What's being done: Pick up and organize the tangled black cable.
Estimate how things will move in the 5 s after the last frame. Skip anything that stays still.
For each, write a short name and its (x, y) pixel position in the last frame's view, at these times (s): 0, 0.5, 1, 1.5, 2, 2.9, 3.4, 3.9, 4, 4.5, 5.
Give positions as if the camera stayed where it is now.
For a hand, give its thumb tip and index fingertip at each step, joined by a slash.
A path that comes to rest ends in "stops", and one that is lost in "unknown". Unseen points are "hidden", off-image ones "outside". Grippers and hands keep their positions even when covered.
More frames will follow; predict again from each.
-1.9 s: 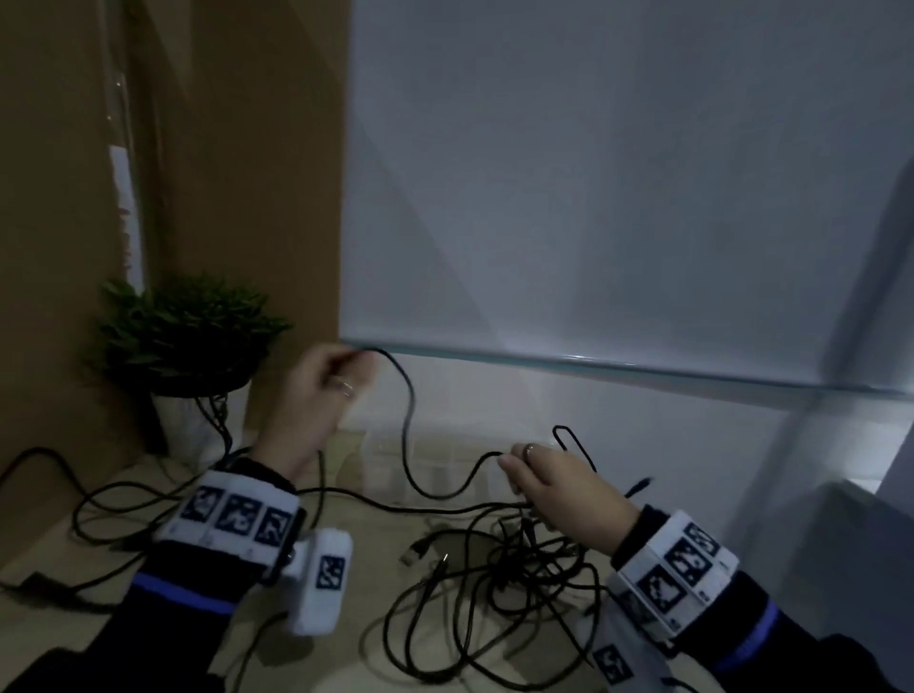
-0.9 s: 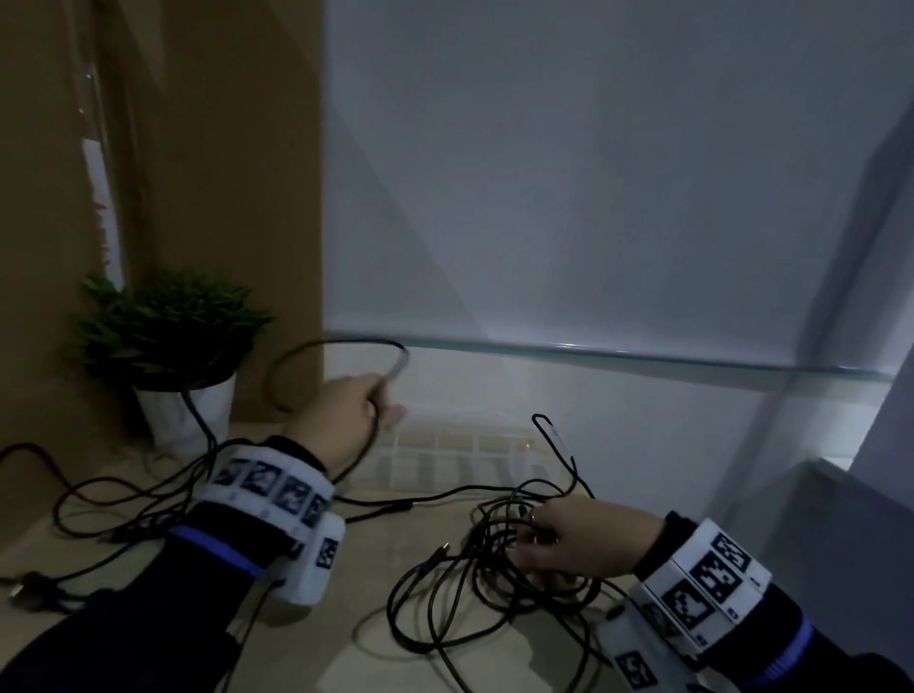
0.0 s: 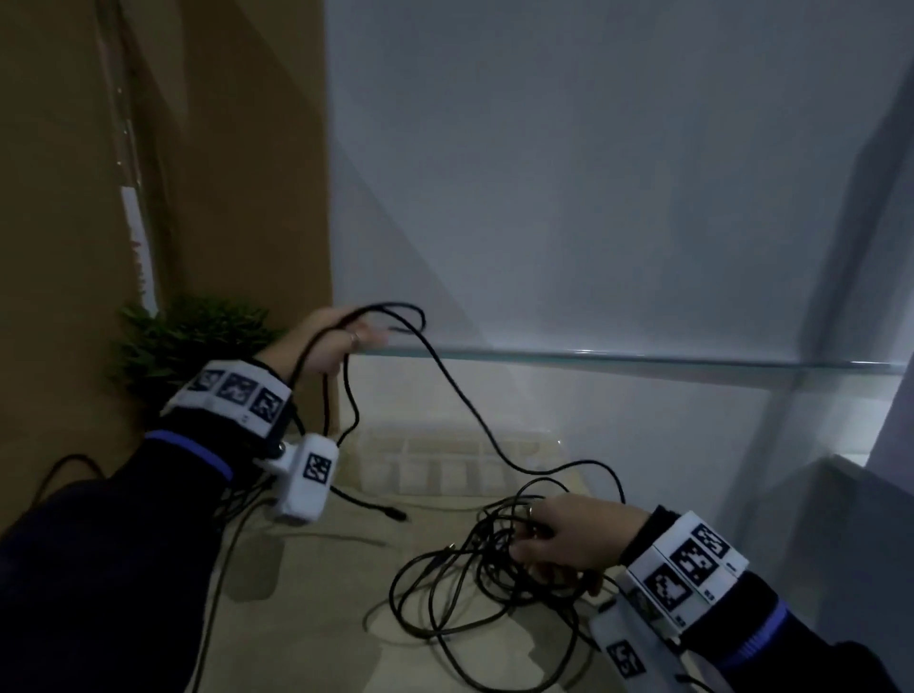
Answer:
black cable: (400, 321) (334, 324) (409, 395) (371, 404) (253, 440) (260, 462) stops
black USB cable: (486, 579) (486, 579) (486, 579) (486, 579) (486, 579) (507, 519) (466, 495) (459, 483) (458, 477) (463, 502) (459, 483)
black USB cable: (507, 564) (507, 564) (507, 564) (507, 564) (507, 564) (514, 540) (478, 534) (478, 527) (477, 527) (472, 545) (478, 539)
left hand: (392, 336)/(381, 341) (312, 301)/(309, 309) (406, 396)/(388, 349) (394, 349)/(408, 337) (250, 419)/(267, 377) (503, 519)/(504, 464) (410, 414)/(418, 439) (382, 413)/(393, 428) (390, 409)/(397, 410) (478, 486)/(465, 438) (410, 424)/(419, 423)
right hand: (507, 542)/(519, 550) (510, 513)/(500, 489) (517, 294)/(502, 312) (420, 336)/(397, 342) (472, 480)/(467, 489) (516, 417)/(511, 446) (493, 441)/(483, 437) (470, 477)/(465, 471) (484, 450)/(474, 454) (472, 472)/(446, 462) (484, 470)/(481, 464)

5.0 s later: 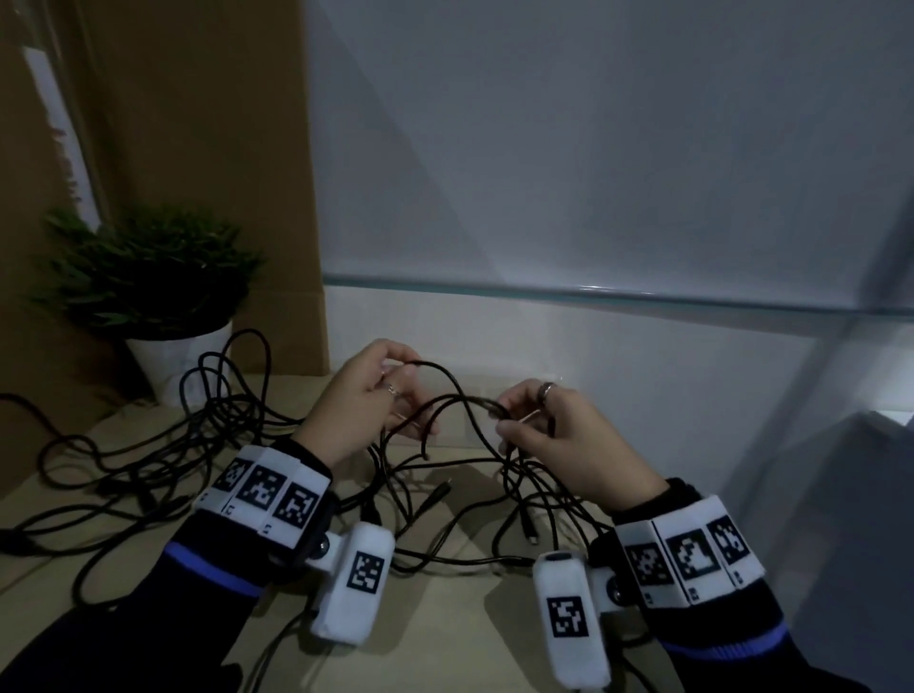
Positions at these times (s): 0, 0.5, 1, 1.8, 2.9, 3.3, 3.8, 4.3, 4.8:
black USB cable: (464, 436) (508, 396) (513, 421) (532, 305) (474, 408) (477, 393) (509, 326) (487, 390) (505, 349)
black USB cable: (486, 500) (512, 493) (526, 491) (530, 497) (535, 522) (514, 544) (519, 543) (511, 533) (500, 527)
left hand: (407, 367)/(418, 366) (344, 356)/(355, 353) (358, 345)/(371, 332) (425, 355)/(430, 395) (413, 361)/(436, 375) (444, 338)/(434, 330) (476, 433)/(481, 432) (457, 390)/(461, 415) (465, 424)/(471, 425)
right hand: (496, 424)/(493, 417) (678, 321)/(669, 337) (667, 310)/(640, 287) (618, 318)/(600, 280) (547, 360)/(552, 388) (541, 282)/(542, 321) (625, 151)/(610, 194) (519, 326)/(525, 283) (545, 240)/(550, 297)

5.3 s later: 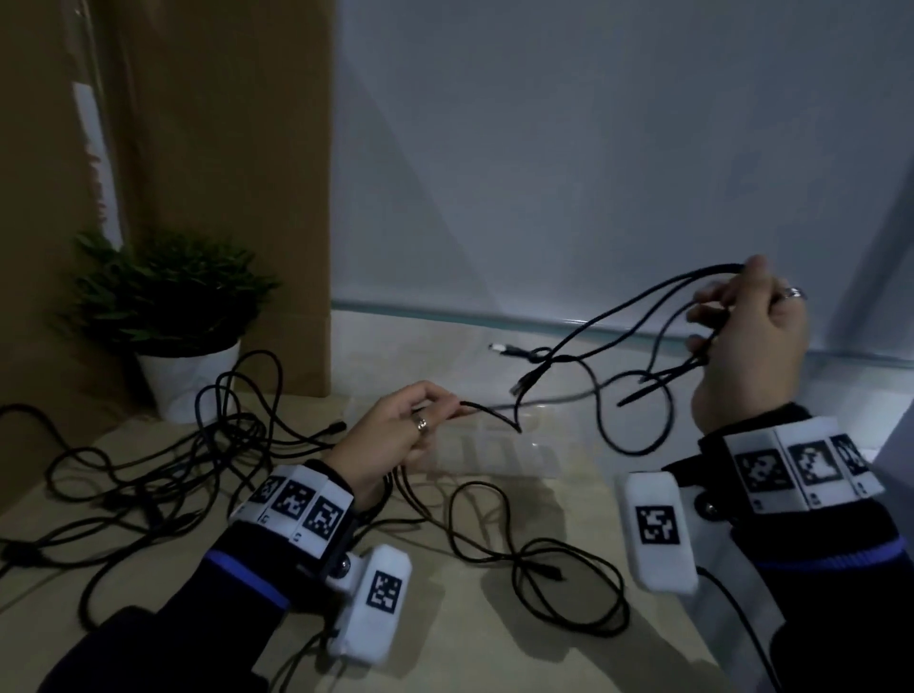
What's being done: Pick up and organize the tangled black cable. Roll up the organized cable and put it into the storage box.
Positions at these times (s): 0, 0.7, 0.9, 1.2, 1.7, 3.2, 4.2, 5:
black USB cable: (614, 350) (694, 322) (653, 347) (469, 428) (623, 283) (281, 495) hidden hidden
black USB cable: (514, 554) (492, 541) (486, 547) (482, 555) (489, 553) (487, 550) (491, 499) (541, 484)
left hand: (454, 399)/(455, 412) (399, 402)/(407, 417) (414, 386)/(421, 394) (445, 382)/(448, 386) (442, 386)/(442, 421) (331, 411)/(284, 313) (461, 358)/(463, 397) (375, 367)/(395, 374)
right hand: (766, 258)/(735, 284) (849, 278)/(815, 299) (704, 252)/(690, 283) (435, 423)/(446, 425) (702, 200)/(682, 233) (536, 449)/(526, 464) (551, 404)/(561, 387) (679, 457)/(683, 396)

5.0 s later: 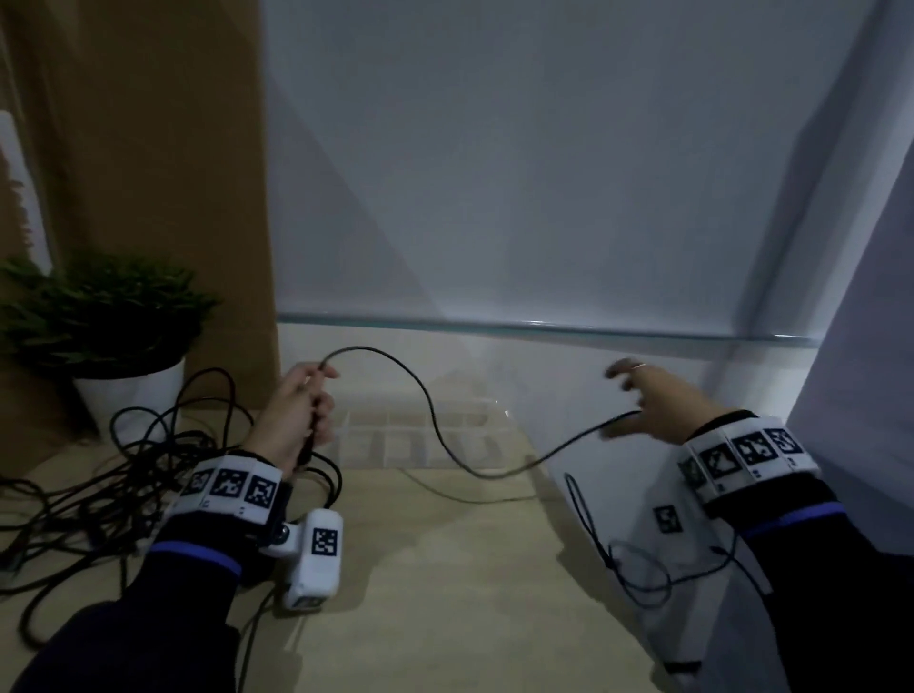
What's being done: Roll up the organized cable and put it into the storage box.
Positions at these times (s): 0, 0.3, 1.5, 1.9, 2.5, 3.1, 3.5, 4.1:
black USB cable: (478, 472) (416, 410) (396, 398) (381, 413) (385, 401) (403, 401) (418, 434) (412, 427)
left hand: (318, 375)/(336, 380) (392, 404)/(403, 422) (391, 377)/(422, 391) (380, 386)/(407, 399) (381, 368)/(404, 369) (398, 372)/(432, 384) (418, 389)/(448, 426) (405, 387)/(438, 422)
right hand: (598, 436)/(602, 382) (417, 422)/(427, 370) (424, 398)/(417, 410) (393, 440)/(384, 451) (398, 465)/(380, 473) (414, 450)/(402, 460) (418, 394)/(419, 392) (420, 387)/(419, 397)

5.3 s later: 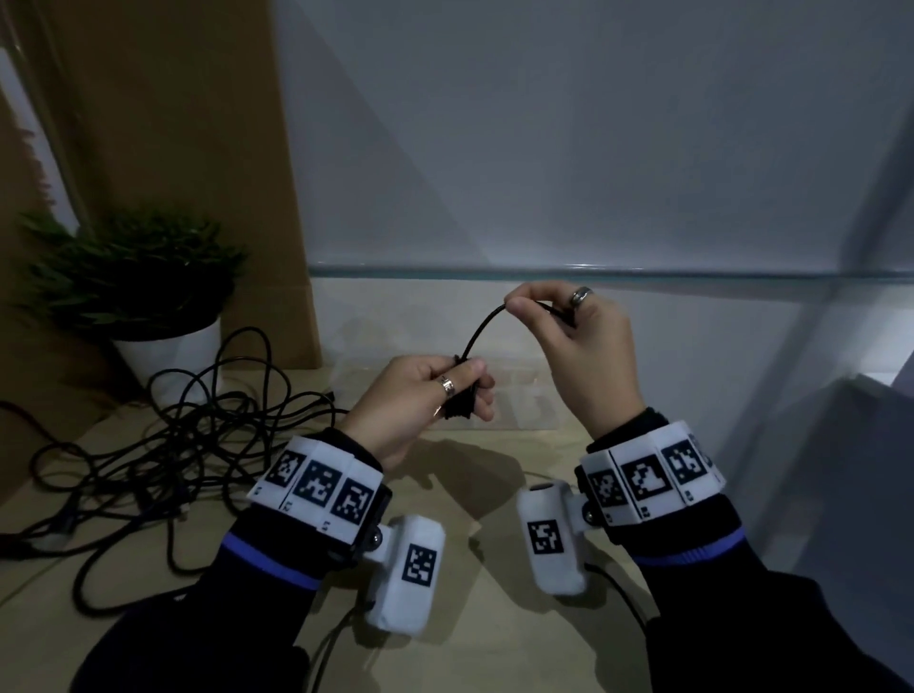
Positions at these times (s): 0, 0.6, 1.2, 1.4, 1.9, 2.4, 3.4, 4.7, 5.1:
black USB cable: (460, 389) (428, 347) (431, 330) (445, 382) (451, 349) (476, 400) (470, 385) (445, 373) (479, 374)
left hand: (479, 361)/(494, 388) (413, 313)/(446, 324) (413, 307)/(448, 313) (444, 339)/(475, 381) (432, 315)/(467, 327) (486, 346)/(520, 387) (468, 341)/(509, 384) (439, 347)/(452, 360) (476, 340)/(491, 357)
right hand: (510, 298)/(512, 300) (452, 431)/(439, 435) (452, 432)/(439, 442) (468, 356)/(460, 358) (458, 423)/(442, 432) (464, 363)/(467, 356) (494, 336)/(480, 351) (476, 343)/(470, 354) (519, 314)/(508, 323)

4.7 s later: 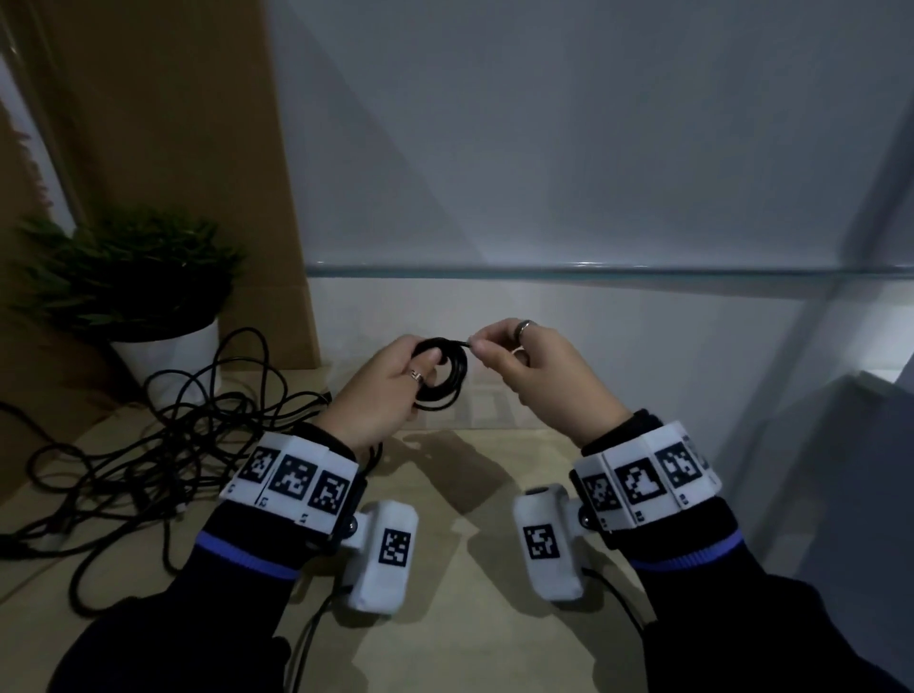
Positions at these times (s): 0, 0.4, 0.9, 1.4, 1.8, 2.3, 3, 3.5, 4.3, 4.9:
black USB cable: (440, 373) (474, 374) (467, 370) (449, 381) (458, 375) (412, 343) (443, 348) (452, 338) (470, 352) (464, 355)
left hand: (434, 346)/(447, 360) (470, 339)/(486, 356) (453, 347)/(468, 359) (441, 377)/(452, 372) (458, 349)/(482, 347) (406, 321)/(405, 330) (444, 355)/(443, 351) (439, 320)/(447, 347) (463, 343)/(460, 363) (448, 337)/(449, 362)
right hand: (471, 342)/(465, 353) (515, 313)/(503, 322) (476, 345)/(464, 343) (436, 393)/(454, 353) (450, 355)/(446, 352) (472, 362)/(470, 362) (464, 346)/(448, 341) (504, 307)/(489, 312) (506, 316)/(494, 321) (499, 324)/(490, 333)

